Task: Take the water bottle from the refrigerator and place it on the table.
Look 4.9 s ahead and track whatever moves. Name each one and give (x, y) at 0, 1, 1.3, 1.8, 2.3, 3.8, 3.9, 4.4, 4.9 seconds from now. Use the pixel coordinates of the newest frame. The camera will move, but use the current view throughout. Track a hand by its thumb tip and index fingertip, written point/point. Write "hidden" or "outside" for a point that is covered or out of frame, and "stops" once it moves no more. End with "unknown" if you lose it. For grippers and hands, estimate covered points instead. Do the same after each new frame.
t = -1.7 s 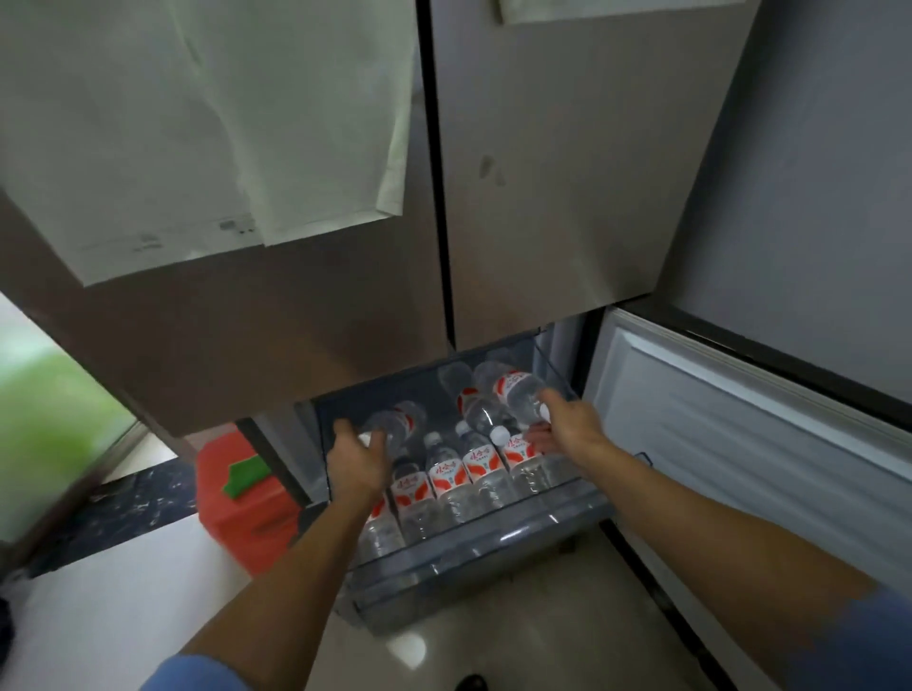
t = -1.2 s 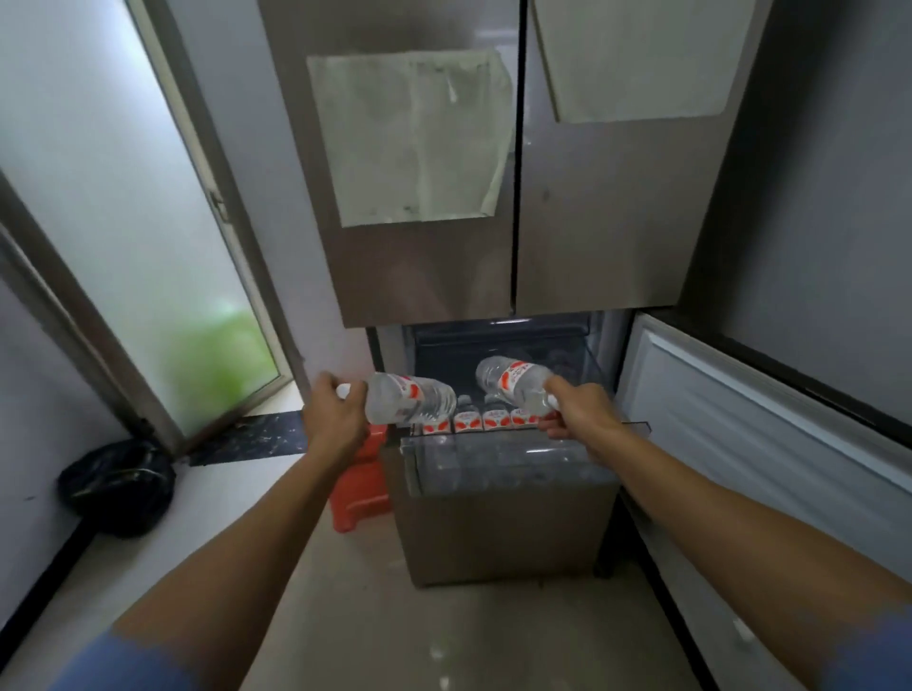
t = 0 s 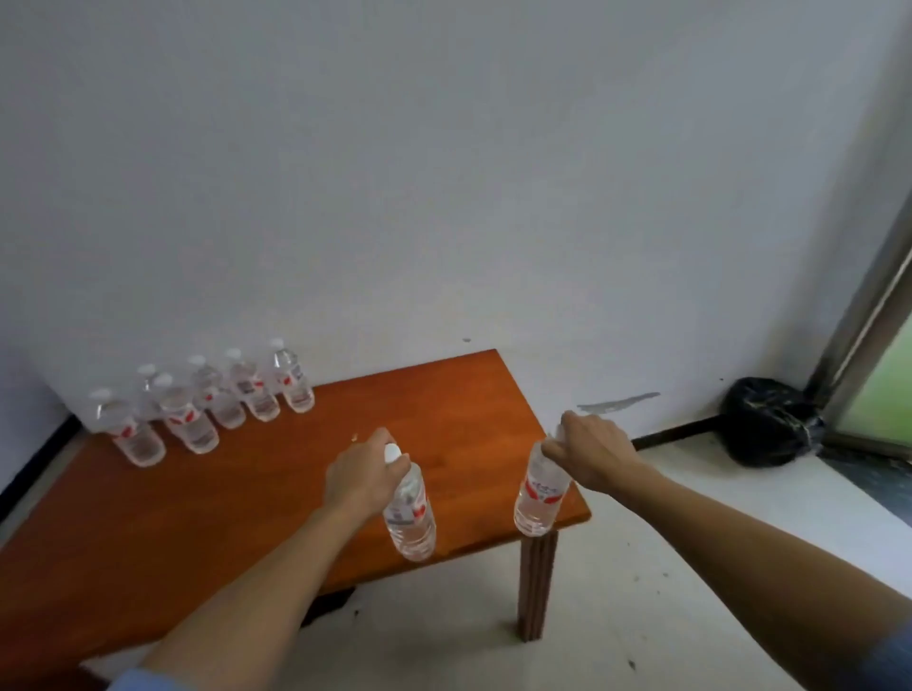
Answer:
clear water bottle with red label: (408, 509) (295, 398) (277, 396) stops
clear water bottle with red label: (543, 487) (359, 373) (327, 370) stops
left hand: (409, 449)/(395, 450) (288, 361)/(282, 360) (271, 358)/(266, 359) (275, 359)/(269, 353) (367, 373)/(365, 372) unknown
right hand: (544, 442)/(566, 442) (341, 342)/(351, 338) (314, 343)/(326, 340) (314, 352)/(324, 342) (428, 392)/(444, 383) unknown

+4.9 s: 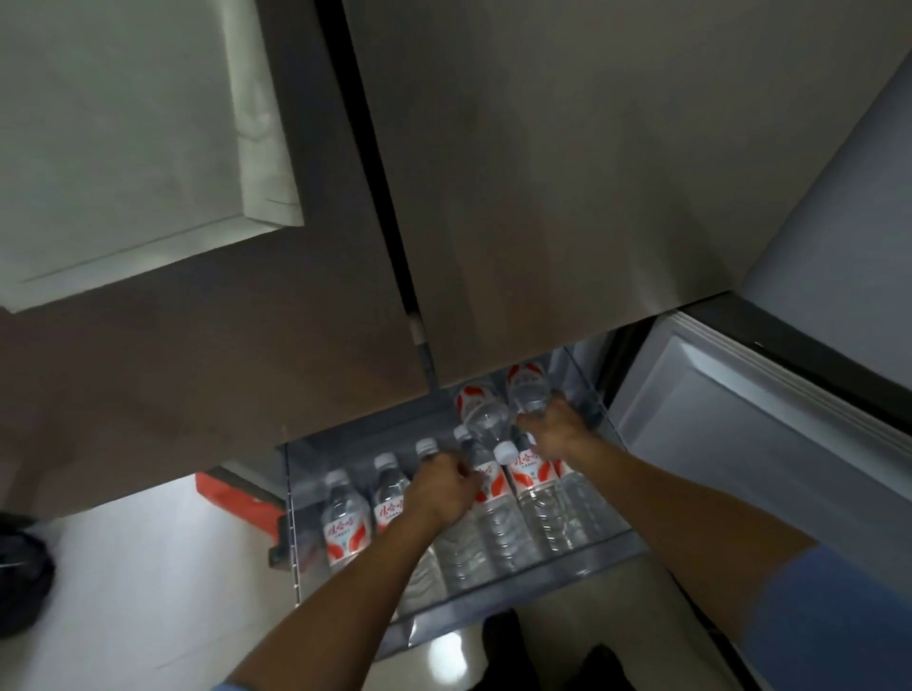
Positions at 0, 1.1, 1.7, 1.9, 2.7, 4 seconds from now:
clear water bottle with red label: (484, 417) (447, 423) outside outside hidden hidden
clear water bottle with red label: (529, 392) (562, 415) (478, 649) outside hidden hidden
left hand: (481, 473)/(477, 488) (439, 421)/(425, 435) outside unknown
right hand: (513, 419)/(538, 400) (588, 430)/(581, 454) (510, 521)/(502, 527) outside unknown

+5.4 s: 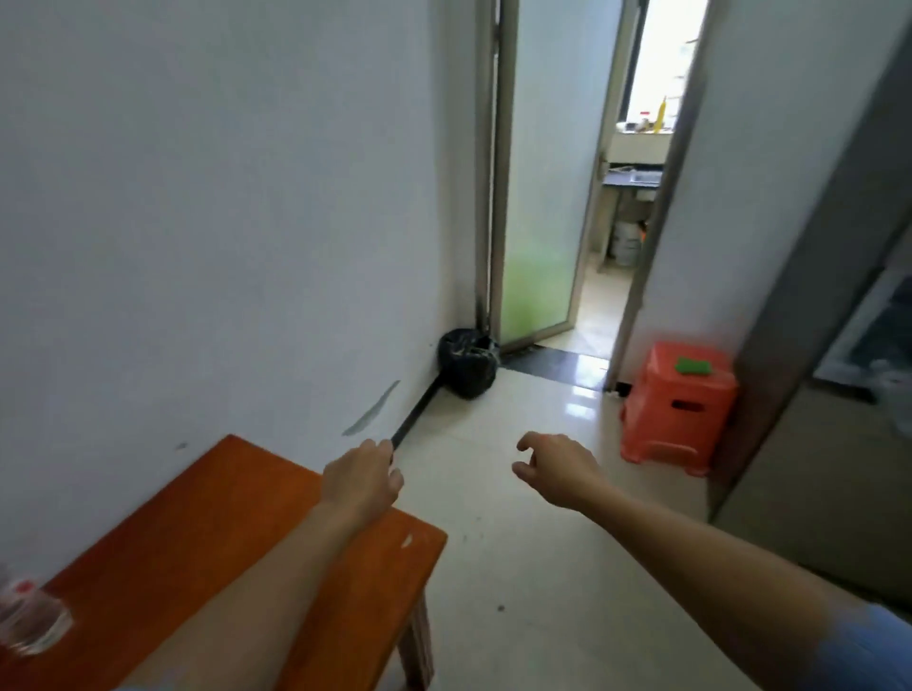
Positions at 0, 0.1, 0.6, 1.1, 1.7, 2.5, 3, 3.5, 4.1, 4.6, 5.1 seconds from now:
clear water bottle with red label: hidden hidden hidden outside outside outside (879, 413) outside outside (800, 441) (464, 624)
clear water bottle with red label: outside outside outside outside outside outside outside outside outside outside (576, 477)
left hand: (399, 462)/(388, 461) (491, 447)/(479, 446) (854, 432)/(837, 426) outside outside outside (911, 375)/(895, 374) outside outside (732, 386)/(708, 390) (408, 562)/(391, 579)
right hand: (512, 461)/(518, 445) (607, 461)/(612, 446) outside outside outside outside outside outside outside (821, 363)/(807, 355) (500, 446)/(497, 435)

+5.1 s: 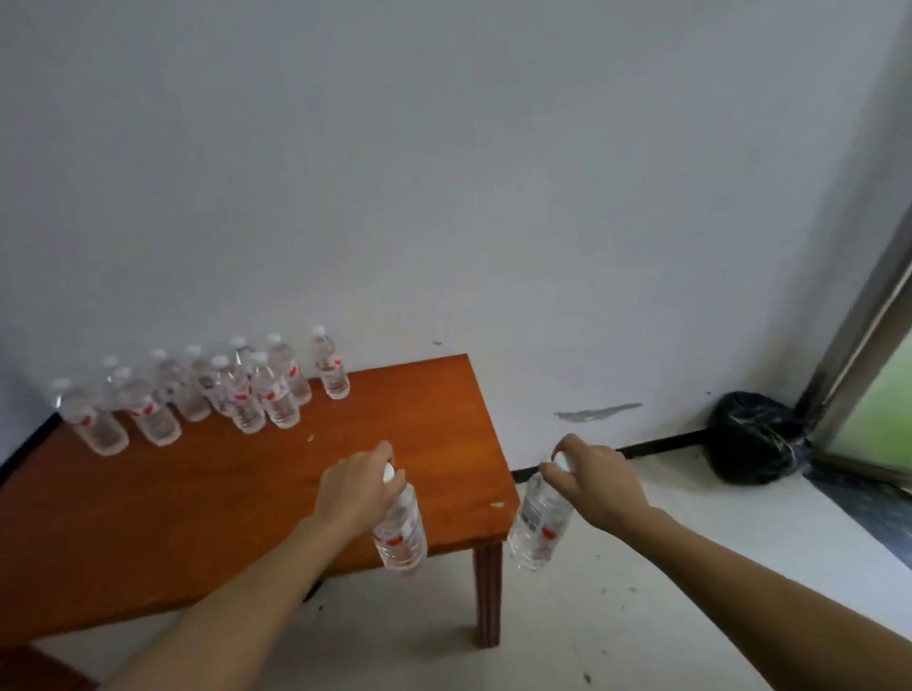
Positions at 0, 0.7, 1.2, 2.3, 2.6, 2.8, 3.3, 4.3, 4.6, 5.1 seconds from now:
clear water bottle with red label: (399, 524) (310, 403) (310, 390) stops
clear water bottle with red label: (542, 516) (376, 364) (357, 364) stops
left hand: (408, 465)/(395, 465) (305, 351)/(300, 350) (308, 348)/(306, 346) (531, 438)/(525, 435) (796, 599)/(786, 583) outside unknown
right hand: (540, 459)/(555, 455) (364, 329)/(371, 323) (344, 335)/(352, 329) (614, 498)/(635, 491) outside outside unknown

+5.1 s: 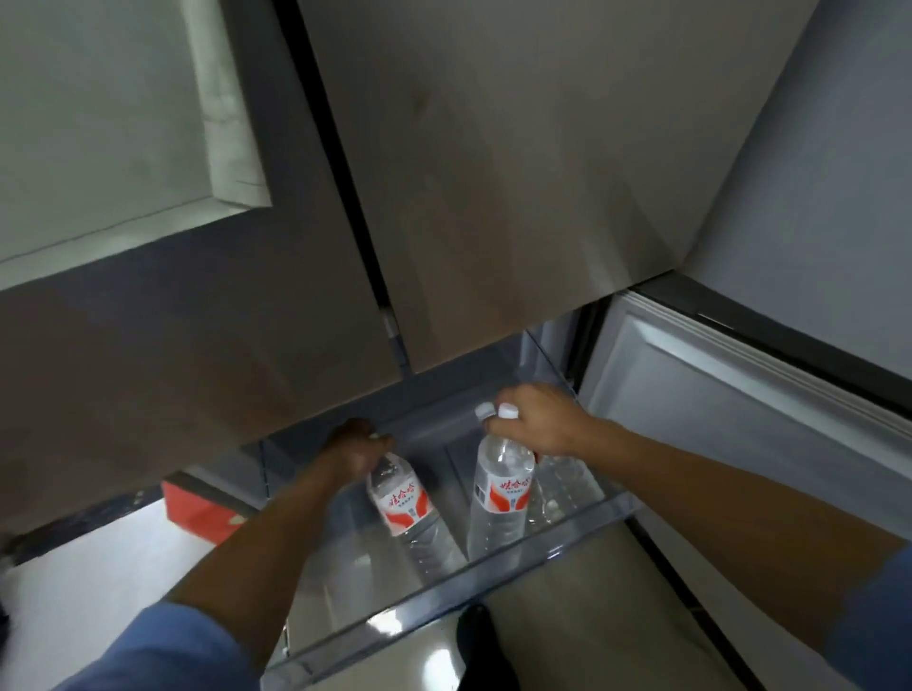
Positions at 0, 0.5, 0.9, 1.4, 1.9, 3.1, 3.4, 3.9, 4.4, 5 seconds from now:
clear water bottle with red label: (410, 513) outside hidden hidden hidden hidden hidden hidden hidden hidden
clear water bottle with red label: (502, 487) (573, 595) outside hidden hidden hidden hidden hidden hidden hidden
left hand: (394, 437)/(384, 447) (306, 623)/(263, 657) unknown
right hand: (487, 423)/(507, 426) (554, 486)/(585, 454) outside unknown

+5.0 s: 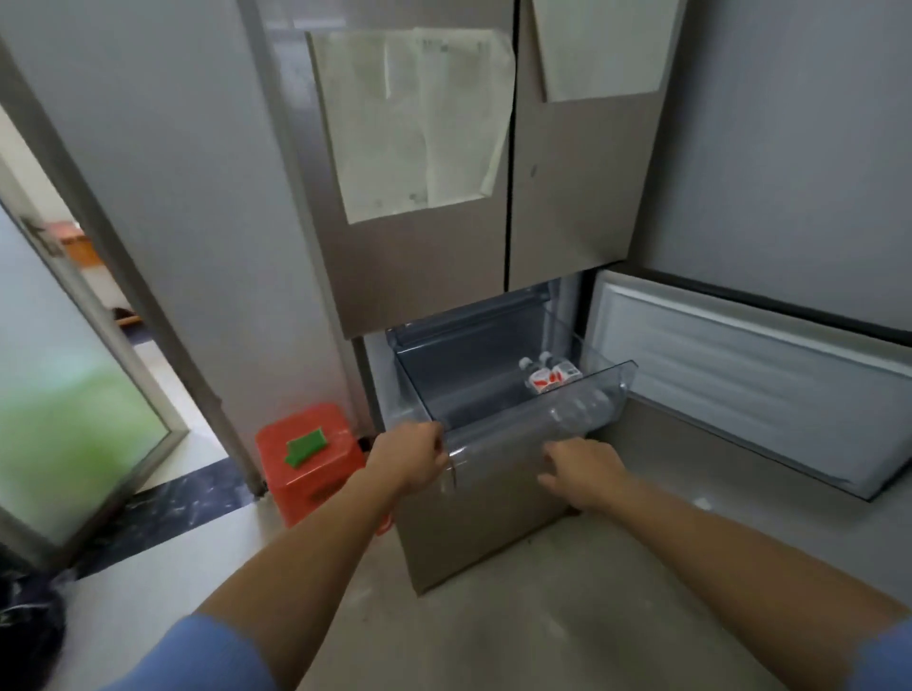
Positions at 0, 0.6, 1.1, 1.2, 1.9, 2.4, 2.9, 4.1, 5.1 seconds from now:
clear water bottle with red label: (539, 378) (539, 378) (539, 378) (539, 378) (544, 385) (565, 348) (538, 370) hidden hidden
clear water bottle with red label: (563, 370) (563, 370) (572, 398) (571, 400) (588, 363) (597, 351) (571, 347) hidden hidden
left hand: (445, 447)/(439, 449) (506, 377)/(501, 383) (496, 376)/(492, 380) (493, 374)/(486, 382) (525, 361)/(514, 367) (532, 327)/(519, 333) (467, 322)/(448, 336) unknown
right hand: (535, 474)/(547, 461) (570, 351)/(572, 348) (537, 356)/(538, 350) (537, 356)/(538, 355) (570, 320)/(576, 317) (602, 316)/(608, 313) (563, 294)/(568, 292) unknown

